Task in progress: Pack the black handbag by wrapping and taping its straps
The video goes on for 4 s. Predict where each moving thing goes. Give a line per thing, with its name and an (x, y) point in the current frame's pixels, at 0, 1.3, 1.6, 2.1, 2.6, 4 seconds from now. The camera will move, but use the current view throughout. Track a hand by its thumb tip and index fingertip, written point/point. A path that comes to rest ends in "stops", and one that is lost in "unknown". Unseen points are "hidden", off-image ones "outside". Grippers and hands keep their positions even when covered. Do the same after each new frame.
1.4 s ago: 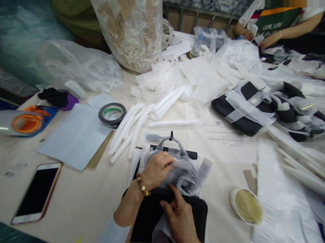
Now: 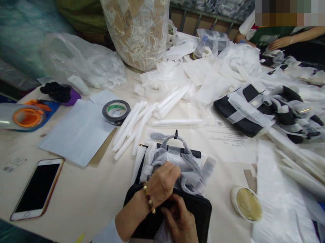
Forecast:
translucent white wrapping strip: (174, 169) (174, 192) (174, 190) (171, 191) (172, 198) (167, 206)
left hand: (176, 174)/(179, 178) (168, 193)/(175, 191) (166, 193)/(173, 193) (161, 197)/(167, 185) (164, 198)/(170, 192) (157, 197)/(168, 194)
right hand: (163, 208)/(166, 201) (169, 210)/(172, 203) (177, 206)/(170, 195) (172, 207)/(166, 206) (171, 214)/(166, 215) (162, 232)/(159, 237)

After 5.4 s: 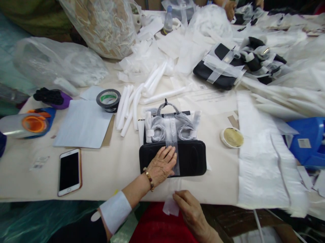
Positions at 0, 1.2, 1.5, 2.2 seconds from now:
left hand: (174, 174)/(177, 156) (175, 171)/(176, 159) (169, 170)/(176, 163) (168, 170)/(173, 166)
right hand: (180, 200)/(170, 195) (181, 187)/(173, 188) (177, 157)/(175, 163) (177, 150)/(171, 153)

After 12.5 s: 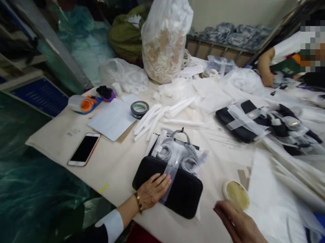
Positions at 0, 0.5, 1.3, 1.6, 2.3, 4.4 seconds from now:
translucent white wrapping strip: (171, 173) (168, 173) (171, 170) (173, 166) (170, 175) (167, 173)
left hand: (163, 190)/(172, 182) (163, 191)/(170, 184) (163, 189)/(171, 182) (160, 188)/(167, 185) (152, 165)/(146, 159) (151, 164)/(144, 155)
right hand: (212, 206)/(208, 209) (172, 167)/(173, 172) (175, 156)/(177, 155) (172, 189)/(163, 176) (197, 195)/(197, 185) (200, 197)/(198, 186)

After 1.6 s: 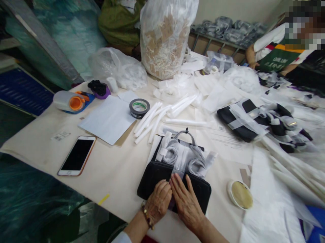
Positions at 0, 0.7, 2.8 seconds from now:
translucent white wrapping strip: (178, 170) (175, 180) (173, 178)
left hand: (167, 196)/(173, 190) (157, 171)/(148, 163) (155, 169)/(146, 159)
right hand: (179, 196)/(168, 182) (205, 200)/(202, 187) (206, 200)/(204, 189)

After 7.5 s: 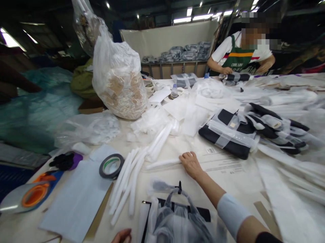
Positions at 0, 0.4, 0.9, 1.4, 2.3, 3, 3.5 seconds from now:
black handbag with wrapped straps: (175, 228) outside outside outside outside outside outside
translucent white wrapping strip: (178, 228) outside (178, 237) outside outside outside outside
long white foam tube: (170, 163) (238, 184) outside outside outside outside outside
right hand: (184, 159)/(179, 158) (262, 215)/(259, 207) unknown

